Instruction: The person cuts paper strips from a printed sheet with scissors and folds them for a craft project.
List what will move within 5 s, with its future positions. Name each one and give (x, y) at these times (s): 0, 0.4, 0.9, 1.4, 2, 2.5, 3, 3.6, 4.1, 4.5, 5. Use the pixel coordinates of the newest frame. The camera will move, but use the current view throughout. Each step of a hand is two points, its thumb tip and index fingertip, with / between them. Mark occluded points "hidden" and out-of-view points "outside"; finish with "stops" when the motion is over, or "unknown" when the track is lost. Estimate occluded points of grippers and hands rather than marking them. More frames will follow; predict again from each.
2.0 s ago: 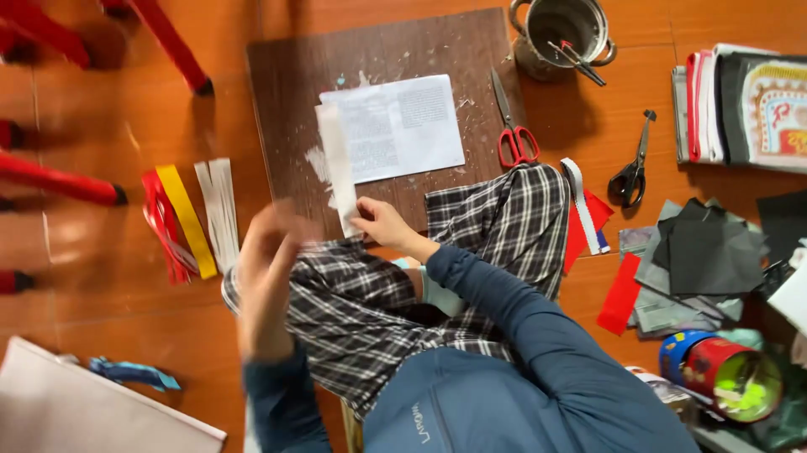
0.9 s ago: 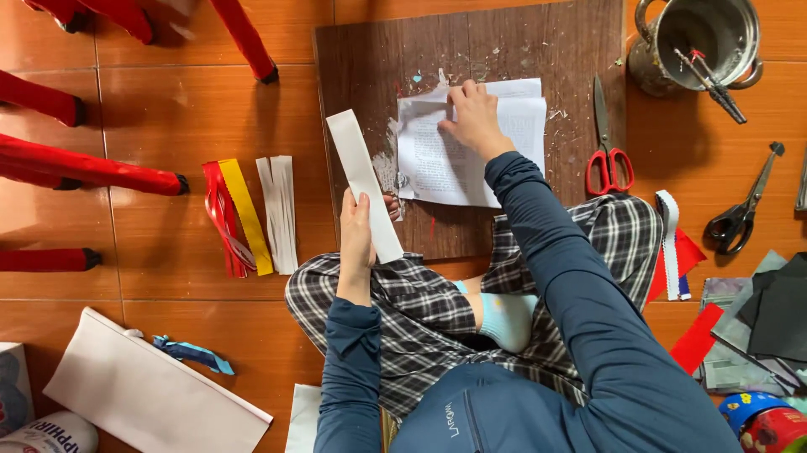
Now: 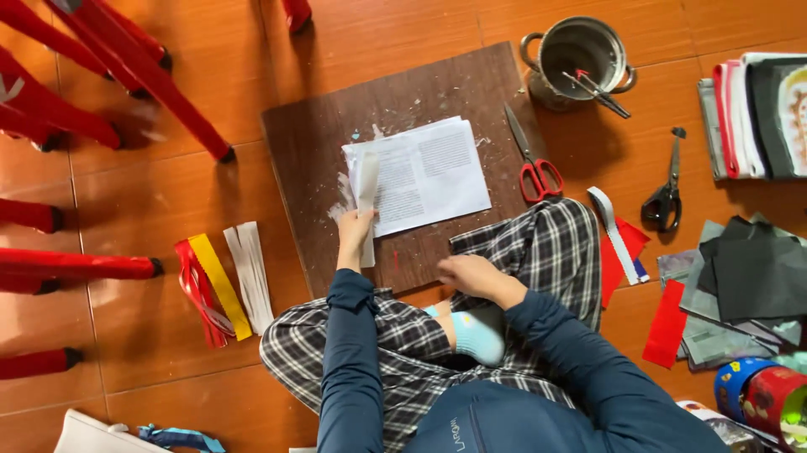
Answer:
white paper strip: (366, 204) (384, 196) (366, 189) (362, 200) (346, 202) (360, 250) (348, 244) (348, 246) (354, 246) (355, 249) (362, 257)
printed paper sheets: (419, 176) (428, 170) (423, 157) (431, 167) (427, 162) (409, 224) (402, 215) (401, 215) (397, 220) (401, 228) (401, 228)
left hand: (378, 209)/(373, 211) (390, 204)/(390, 208) (376, 195)/(379, 195) (369, 205)/(375, 203) (357, 210)/(361, 210) (371, 265)/(362, 262) (356, 254)/(357, 252) (359, 254)/(359, 254) (360, 262)/(350, 260) (359, 266)/(364, 255) (364, 264)/(365, 250)
right hand: (440, 279)/(442, 272) (428, 260)/(428, 253) (450, 204)/(434, 217) (462, 176)/(454, 173) (457, 159)/(453, 154) (492, 209)/(489, 207) (463, 218)/(467, 205) (398, 268)/(405, 269) (412, 235)/(409, 230) (454, 212)/(455, 209) (481, 166)/(477, 163)

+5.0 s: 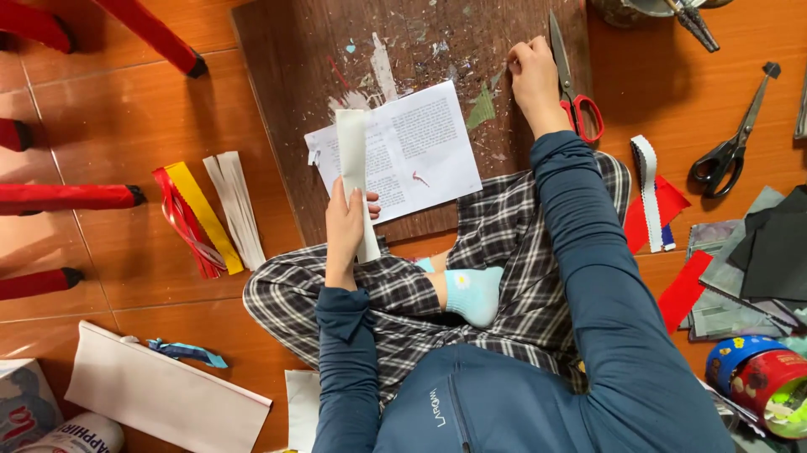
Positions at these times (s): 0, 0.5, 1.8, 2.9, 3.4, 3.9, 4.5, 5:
white paper strip: (356, 182) (351, 174) (344, 170) (377, 157) (418, 175) (453, 182) (450, 198) (457, 204)
left hand: (357, 191)/(359, 173) (348, 178)/(354, 167) (357, 175)/(348, 165) (376, 155)/(383, 156) (412, 176)/(421, 164) (439, 183)/(442, 179) (440, 190)/(439, 180) (441, 196)/(439, 192)
right hand: (515, 62)/(511, 58) (462, 113)/(461, 109) (771, 69)/(765, 70) (520, 138)/(519, 127) (456, 161)/(451, 158) (457, 177)/(458, 180) (446, 191)/(445, 184) (472, 182)/(457, 180)

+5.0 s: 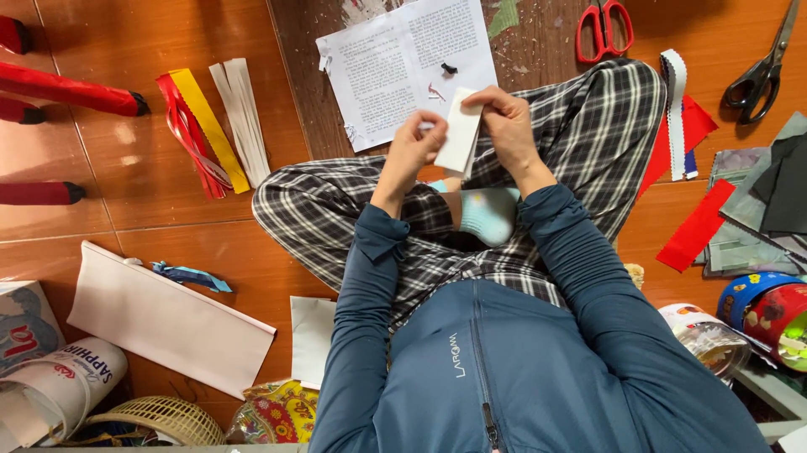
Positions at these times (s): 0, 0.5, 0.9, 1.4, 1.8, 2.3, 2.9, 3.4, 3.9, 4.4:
white paper strip: (460, 133) (462, 125) (461, 133) (450, 147) (443, 148) (384, 100) (385, 36) (405, 76) (421, 95) (400, 89)
red-handled scissors: (603, 18) (603, 18) (603, 18) (603, 18) (603, 18) outside outside (444, 129) (444, 131) (421, 127)
left hand: (444, 125)/(441, 122) (447, 143)/(447, 144) (450, 151)/(440, 158) (462, 136)/(470, 135) (458, 115)/(470, 103) (372, 76)/(373, 60) (389, 57)/(389, 43) (388, 90)/(401, 87) (399, 102)/(414, 111) (377, 99)/(391, 96)
right hand: (478, 106)/(462, 102) (499, 98)/(492, 95) (478, 99)/(471, 103) (457, 104)/(453, 112) (448, 101)/(452, 117) (589, 16)/outside (529, 18)/outside (448, 155)/(442, 135) (444, 155)/(443, 138) (427, 146)/(421, 136)

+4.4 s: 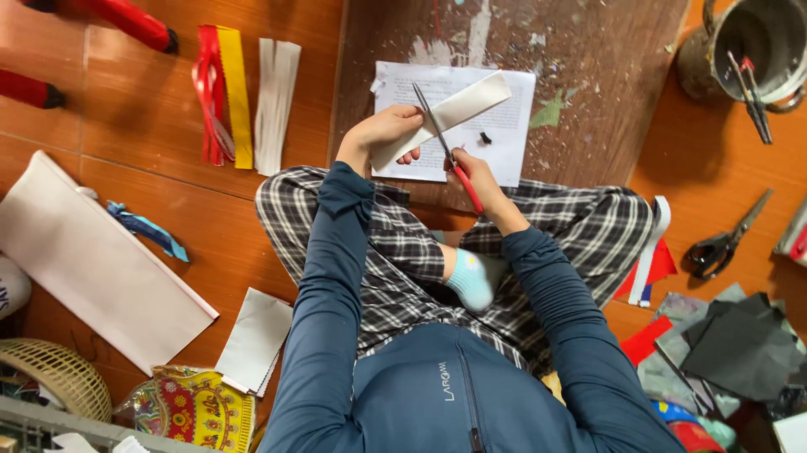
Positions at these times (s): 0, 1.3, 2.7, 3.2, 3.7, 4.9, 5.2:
white paper strip: (441, 120) (468, 157) (407, 93) (419, 101) (415, 104) (421, 118) (421, 109)
red-handled scissors: (453, 160) (557, 133) (445, 165) (447, 162) (441, 162) (454, 145) (448, 141)
left hand: (420, 119)/(430, 122) (456, 155)/(451, 166) (419, 112)/(416, 114) (431, 119)/(427, 123) (432, 117)/(426, 118) (447, 125)/(440, 133) (448, 123)/(440, 127)
right hand: (446, 178)/(444, 168) (493, 134)/(519, 116) (430, 181)/(428, 167) (434, 179)/(434, 175) (436, 187)/(432, 178) (434, 171)/(433, 161) (435, 174)/(432, 161)

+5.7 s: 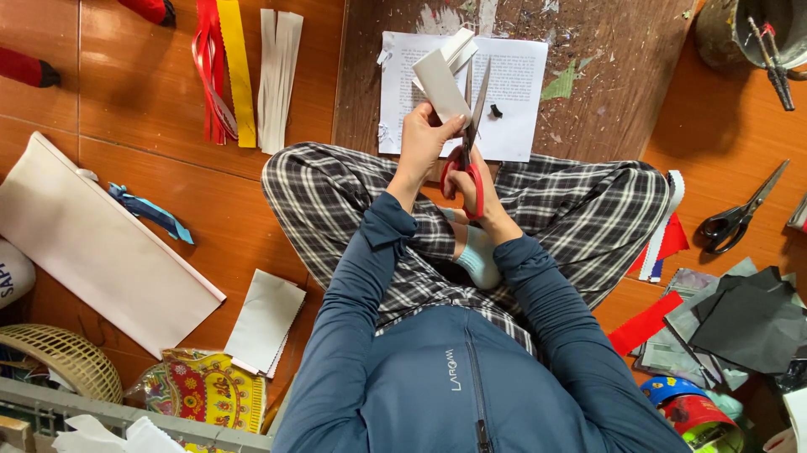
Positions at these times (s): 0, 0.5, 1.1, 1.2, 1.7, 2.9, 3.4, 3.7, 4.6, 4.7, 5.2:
white paper strip: (443, 88) (458, 91) (455, 100) (455, 99) (460, 106) (453, 120) (456, 133) (459, 139) (474, 140) (476, 140) (455, 130)
red-handled scissors: (467, 142) (463, 152) (458, 153) (458, 153) (464, 145) (463, 158) (465, 152) (469, 147) (482, 139) (484, 140) (480, 150)
left hand: (464, 114)/(452, 109) (455, 122)/(443, 104) (453, 131)/(447, 118) (452, 130)/(447, 117) (458, 113)/(452, 118) (459, 100)/(454, 110) (465, 117)/(460, 121) (467, 125)/(462, 129) (481, 116)/(472, 118) (480, 116)/(472, 116) (471, 124)/(474, 121)
right hand: (450, 172)/(446, 155) (446, 175)/(442, 162) (452, 174)/(446, 168) (453, 175)/(447, 168) (453, 168)/(448, 163) (445, 177)/(442, 173) (455, 170)/(452, 169) (459, 167)/(458, 166) (470, 158)/(459, 147) (469, 155)/(460, 150) (471, 166)/(471, 155)

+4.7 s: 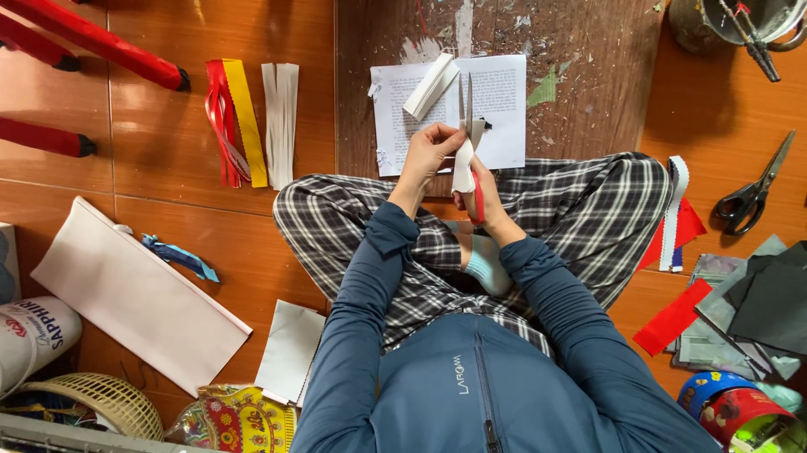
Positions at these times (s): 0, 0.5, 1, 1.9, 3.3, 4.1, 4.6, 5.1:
white paper strip: (465, 154) (443, 147) (446, 147) hidden (421, 146) (442, 146) (438, 143) (439, 150)
red-handled scissors: (470, 151) (470, 162) (472, 159) (469, 147) (462, 164) (458, 168) stops
tapered white paper offcut: hidden hidden hidden (516, 124) (491, 128) stops
left hand: (465, 131)/(459, 133) (456, 139)/(458, 135) (454, 139)/(456, 134) (432, 157)/(433, 159) (433, 131)/(427, 128) (450, 141)/(448, 143) (444, 131)/(441, 136) (447, 140)/(444, 145)
right hand: (459, 167)/(450, 164) (465, 177)/(463, 168) (473, 179)/(468, 164) (464, 157)/(471, 132) (457, 178)/(454, 177) (451, 189)/(446, 181) stops

